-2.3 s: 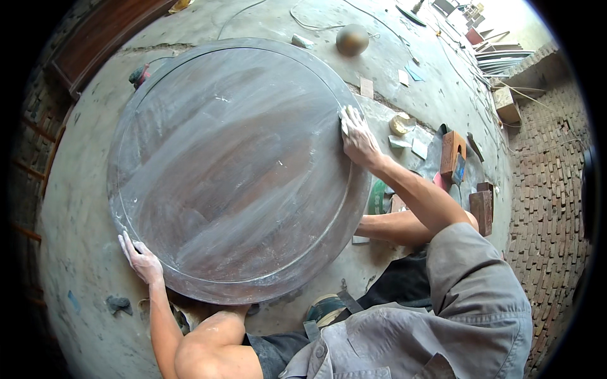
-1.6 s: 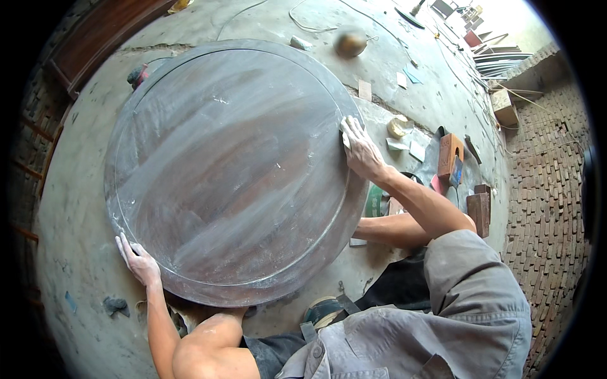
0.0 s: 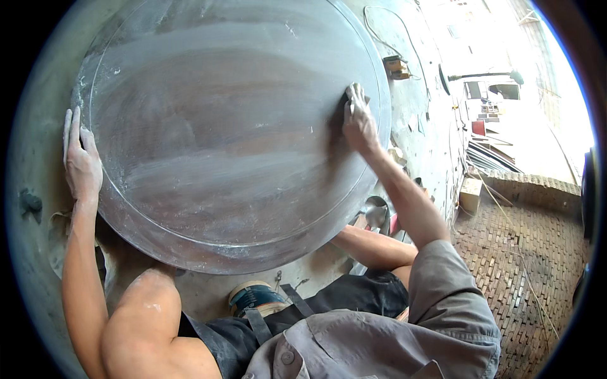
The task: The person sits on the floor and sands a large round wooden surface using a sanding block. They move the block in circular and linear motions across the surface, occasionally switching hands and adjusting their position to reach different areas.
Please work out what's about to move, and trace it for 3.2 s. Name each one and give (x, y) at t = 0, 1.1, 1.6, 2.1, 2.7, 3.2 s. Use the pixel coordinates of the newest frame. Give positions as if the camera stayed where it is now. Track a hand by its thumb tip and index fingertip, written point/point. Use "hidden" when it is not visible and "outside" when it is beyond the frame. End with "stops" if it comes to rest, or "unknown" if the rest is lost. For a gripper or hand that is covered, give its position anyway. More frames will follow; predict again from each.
folded pale sandpaper pad: (353, 96) (303, 72) (382, 85) (323, 75) (376, 87) (385, 105)
left hand: (81, 127)/(76, 107) (78, 138)/(74, 116) (86, 122)/(81, 101) (79, 132)/(73, 113) (89, 116)/(84, 96) (88, 117)/(84, 96)
right hand: (346, 106)/(352, 90) (299, 102)/(295, 82) (372, 93)/(376, 76) (314, 90)/(317, 65) (366, 99)/(369, 78) (372, 112)/(375, 96)

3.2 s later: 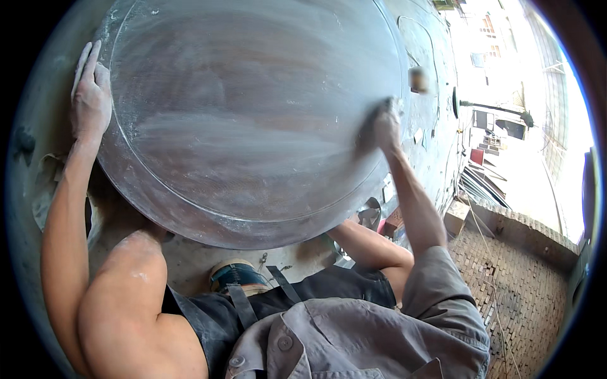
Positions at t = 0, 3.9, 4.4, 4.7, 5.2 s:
folded pale sandpaper pad: (393, 107) (284, 153) (344, 186) (262, 197) (329, 209)
right hand: (379, 111)/(385, 96) (288, 183)/(291, 147) (313, 203)/(321, 173) (259, 222)/(254, 185) (303, 230)/(302, 200)

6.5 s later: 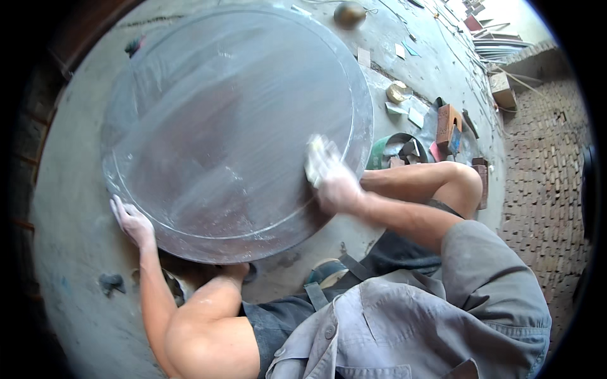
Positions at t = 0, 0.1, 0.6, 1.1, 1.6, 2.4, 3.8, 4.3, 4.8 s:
folded pale sandpaper pad: (319, 157) (283, 201) (294, 166) (323, 87) (337, 87) (331, 78) (322, 63) (259, 78) (203, 106)
left hand: (123, 205)/(113, 197) (127, 206)/(116, 198) (309, 183)/(301, 160) (315, 95)/(327, 76) (326, 94)/(344, 74) (327, 89)/(337, 69) (317, 77)/(323, 60) (263, 88)/(261, 74) (216, 112)/(210, 92)
right hand: (320, 187)/(312, 158) (300, 221)/(284, 201) (308, 164)/(313, 157) (396, 84)/(385, 82) (358, 163)/(348, 164) (417, 152)/(404, 141) (411, 138)/(389, 113) (415, 149)/(387, 118) (421, 157)/(389, 126)

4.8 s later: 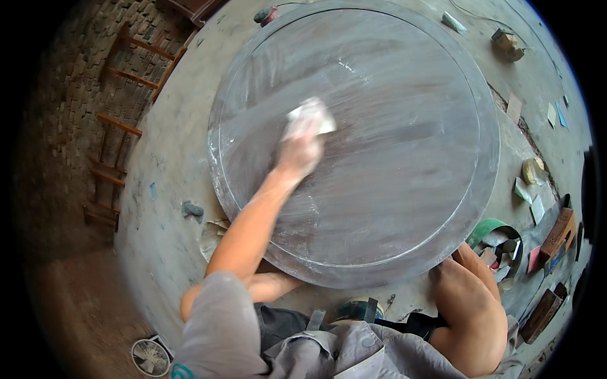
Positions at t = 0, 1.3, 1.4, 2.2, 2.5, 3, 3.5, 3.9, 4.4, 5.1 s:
folded pale sandpaper pad: (312, 118) (284, 145) (273, 148) (280, 155) (348, 137) (285, 163) (277, 167) (286, 167) (383, 145) (278, 198)
left hand: (325, 129)/(323, 105) (333, 137)/(330, 113) (320, 140)/(317, 117) (293, 165)/(288, 144) (353, 151)/(354, 127) (296, 174)/(294, 151) (291, 173)/(282, 154) (301, 177)/(292, 155) (387, 158)/(389, 131) (290, 203)/(283, 184)
right hand: (468, 315)/(464, 264) (472, 312)/(467, 261) (473, 312)/(469, 261) (468, 317)/(463, 269) (454, 319)/(447, 274) (455, 322)/(452, 275) (454, 320)/(451, 277) (452, 321)/(449, 277) (445, 321)/(443, 279) (445, 322)/(442, 283)

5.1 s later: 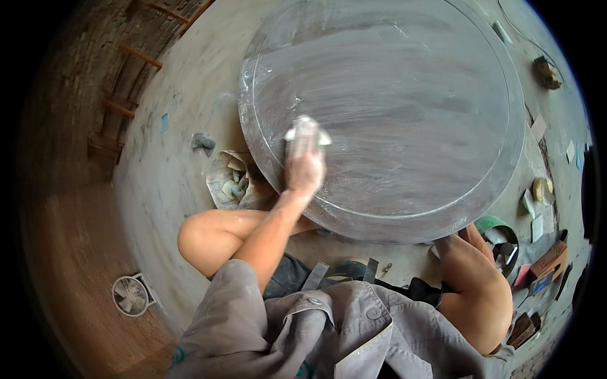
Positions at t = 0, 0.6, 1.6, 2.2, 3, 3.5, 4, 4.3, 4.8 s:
folded pale sandpaper pad: (307, 135) (357, 179) (305, 163) (327, 157) (289, 125) (288, 111) (341, 112) (300, 97) (336, 89)
left hand: (318, 142)/(316, 121) (368, 192)/(350, 165) (324, 167)/(297, 151) (345, 162)/(324, 142) (306, 125)/(287, 113) (305, 108)/(291, 101) (349, 113)/(329, 95) (312, 98)/(291, 86) (345, 92)/(330, 74)
right hand: (461, 281)/(463, 242) (455, 222)/(449, 216) (461, 239)/(455, 203) (450, 240)/(444, 197) (446, 241)/(442, 193) (451, 240)/(447, 194) (442, 238)/(432, 192) (450, 237)/(446, 188) (435, 242)/(427, 191)

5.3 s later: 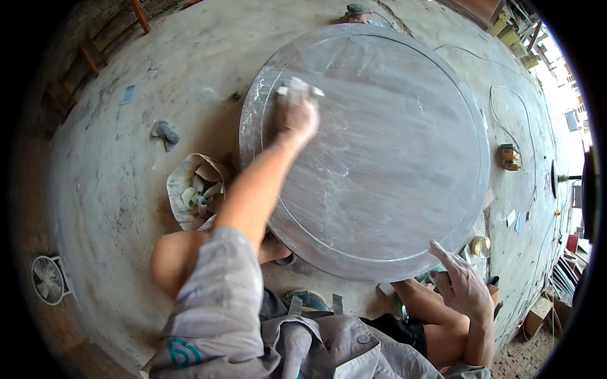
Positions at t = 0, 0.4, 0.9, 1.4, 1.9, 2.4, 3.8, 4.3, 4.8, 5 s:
folded pale sandpaper pad: (300, 91) (247, 116) (252, 166) (221, 154) (241, 155) (245, 135) (243, 154) (243, 127) (258, 188) (232, 175)
left hand: (313, 92)/(299, 80) (244, 123)/(251, 108) (258, 181)/(253, 166) (216, 156)/(226, 149) (237, 154)/(236, 145) (246, 134)/(251, 125) (242, 160)/(248, 151) (242, 137)/(242, 124) (253, 188)/(258, 184) (228, 183)/(232, 173)
right hand: (437, 276)/(438, 242) (431, 271)/(427, 249) (411, 216)/(412, 189) (406, 190)/(407, 168) (407, 191)/(407, 168) (409, 194)/(411, 171) (407, 191)/(408, 168) (406, 190)/(406, 166) (408, 192)/(410, 168) (380, 195)/(387, 174)

